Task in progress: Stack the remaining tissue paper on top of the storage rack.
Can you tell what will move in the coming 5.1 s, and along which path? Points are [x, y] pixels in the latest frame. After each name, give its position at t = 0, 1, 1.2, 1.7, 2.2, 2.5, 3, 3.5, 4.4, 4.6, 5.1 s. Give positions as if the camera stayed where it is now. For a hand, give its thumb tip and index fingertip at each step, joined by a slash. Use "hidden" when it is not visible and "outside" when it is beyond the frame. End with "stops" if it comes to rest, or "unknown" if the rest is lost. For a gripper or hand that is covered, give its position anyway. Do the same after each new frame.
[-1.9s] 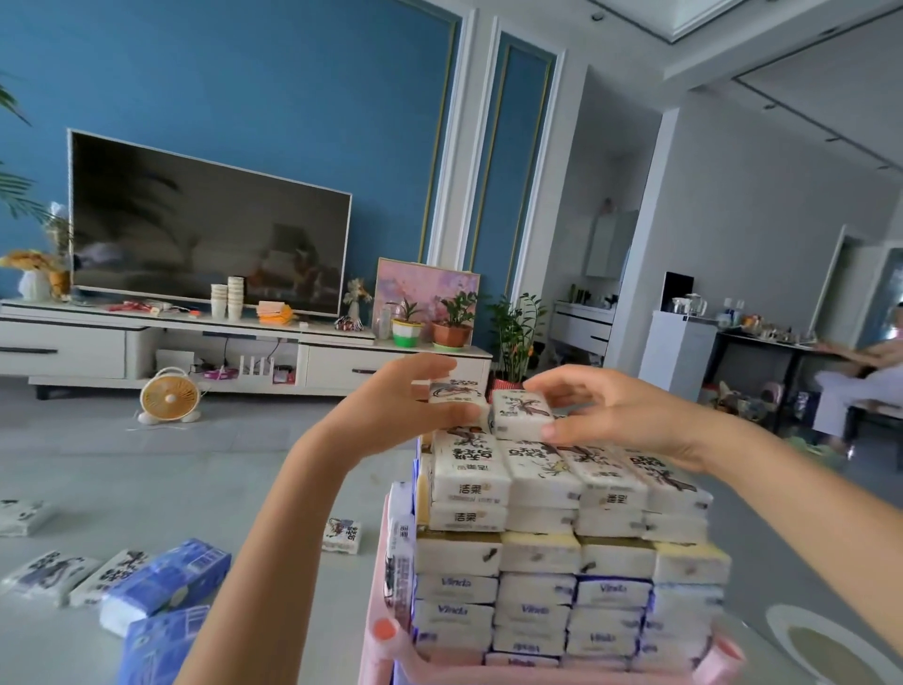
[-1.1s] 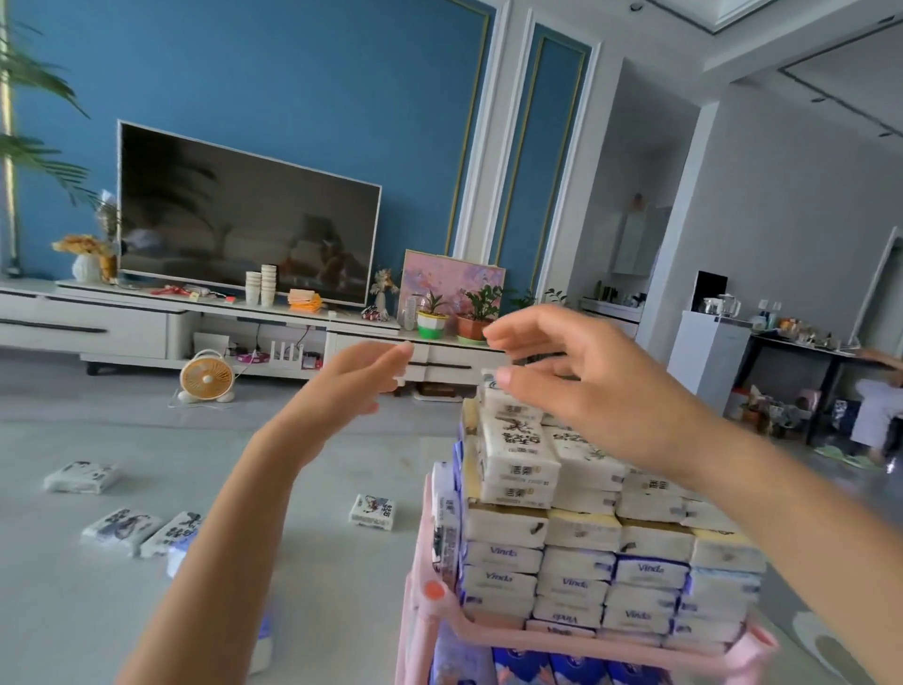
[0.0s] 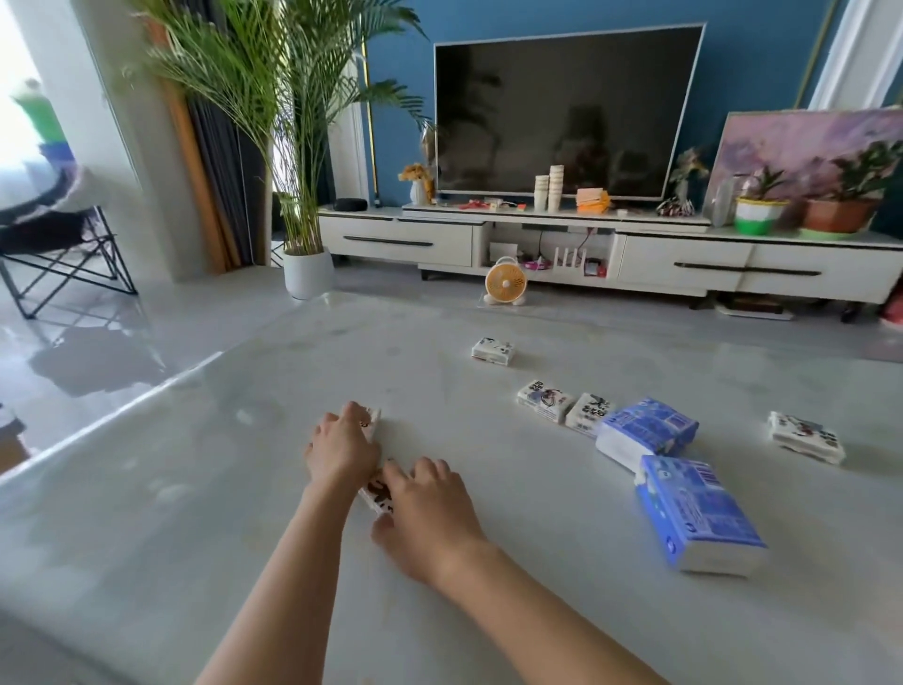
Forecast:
small white printed tissue pack: [378, 490] hidden outside outside outside outside outside outside hidden hidden hidden
small white tissue pack with colored print: [545, 400] [545, 400] [545, 400] [545, 400] [545, 400] [545, 400] [545, 400] [545, 400] [536, 397] [498, 406] [541, 481]

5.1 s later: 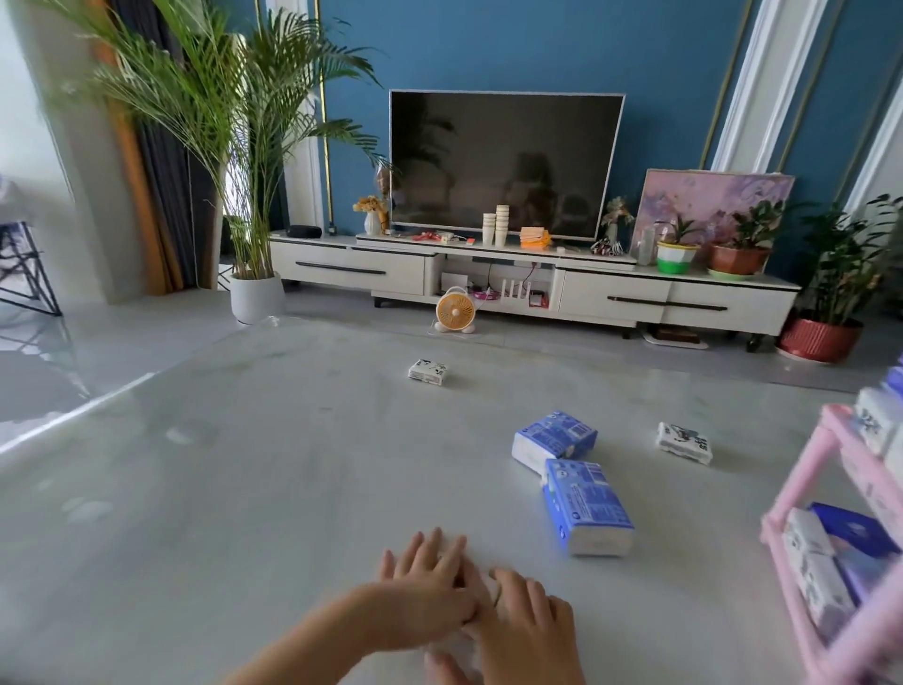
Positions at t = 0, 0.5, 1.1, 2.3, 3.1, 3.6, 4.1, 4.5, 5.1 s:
small white tissue pack with colored print: [457, 484] [517, 613] outside outside outside outside outside outside outside
left hand: [480, 590]/[467, 530] [571, 662]/[524, 520] outside outside outside outside outside [688, 427]/[647, 403] [474, 483]/[459, 458]
right hand: [428, 618]/[443, 583] outside/[623, 603] outside outside outside outside outside outside [643, 435]/[672, 406]

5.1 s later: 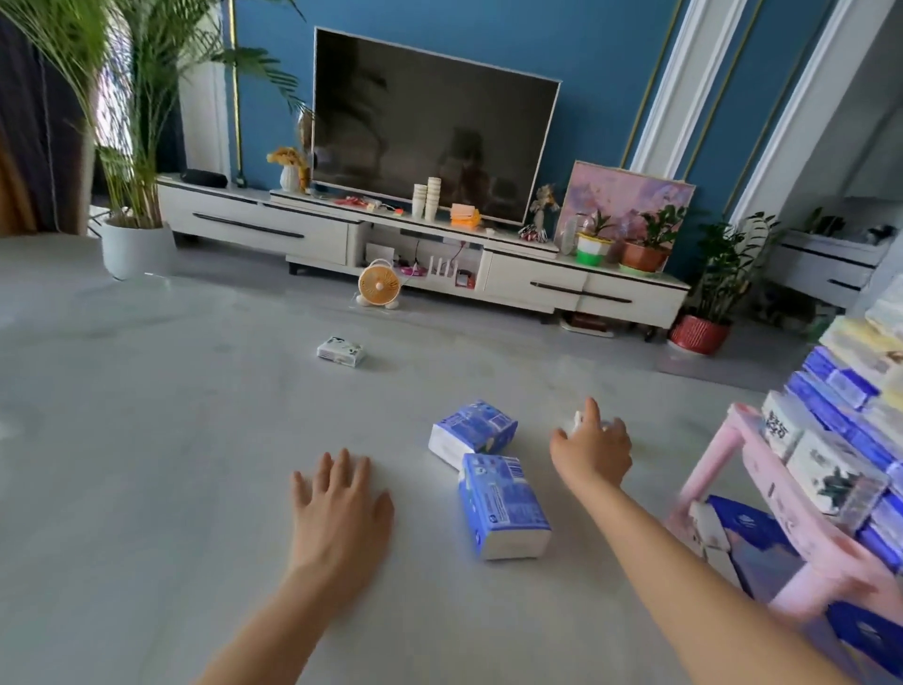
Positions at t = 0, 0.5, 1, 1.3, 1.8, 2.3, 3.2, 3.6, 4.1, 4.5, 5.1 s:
small white printed tissue pack: [340, 352] [340, 352] [374, 412] [435, 364] hidden outside outside outside outside stops
small white printed tissue pack: [577, 422] [563, 422] [558, 443] [557, 410] outside outside stops
left hand: [384, 485]/[369, 453] [385, 358]/[345, 320] [393, 418]/[368, 373] [488, 379]/[424, 302] unknown
right hand: [563, 427]/[592, 398] [548, 423]/[561, 412] [553, 443]/[567, 430] [569, 417]/[567, 360] outside unknown

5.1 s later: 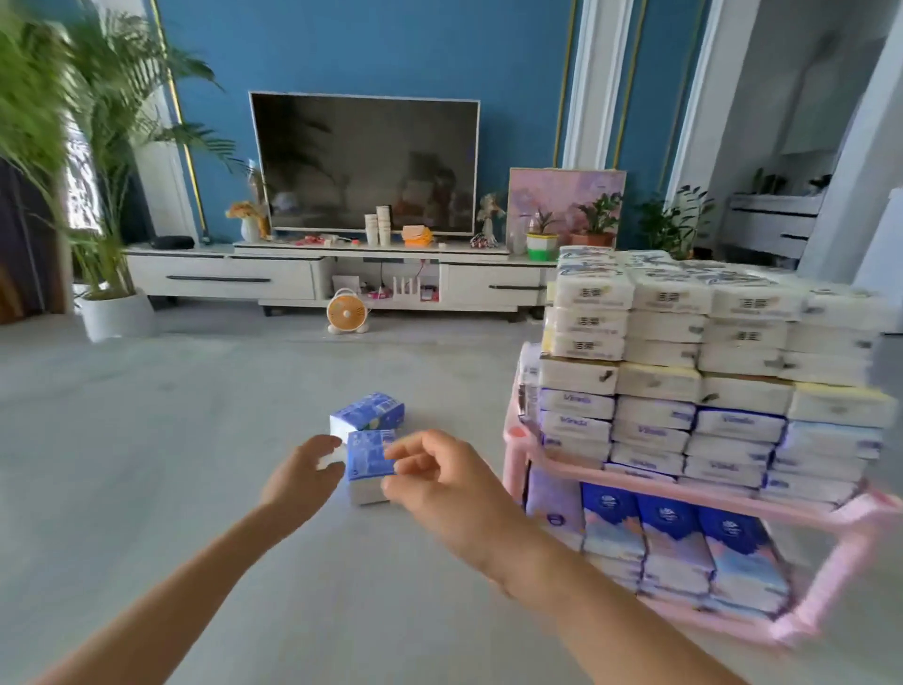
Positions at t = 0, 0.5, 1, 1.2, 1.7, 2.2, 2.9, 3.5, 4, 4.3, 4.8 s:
large blue tissue pack: [371, 465] [368, 454] [501, 648] [575, 661] [580, 516] [568, 497] stops
large blue tissue pack: [367, 415] [367, 415] [367, 415] [367, 415] [367, 415] [367, 415] [367, 415] [342, 509] [501, 634] [631, 682] [691, 544]
left hand: [341, 468]/[341, 448] [320, 506]/[316, 457] [494, 610]/[492, 539] [565, 601]/[543, 544] [495, 570]/[505, 566] [430, 561]/[442, 562] [287, 517]/[303, 495] [345, 570]/[322, 469] [467, 654]/[492, 532] outside/[605, 554] [562, 569]/[563, 479]
right hand: [383, 477]/[375, 457] [353, 474]/[383, 454] [549, 573]/[484, 617] outside/[589, 674] [599, 520]/[602, 526] [581, 518]/[607, 522] [314, 441]/[342, 381] [305, 486]/[319, 477] [510, 592]/[508, 578] outside/[654, 680] [726, 552]/[712, 556]

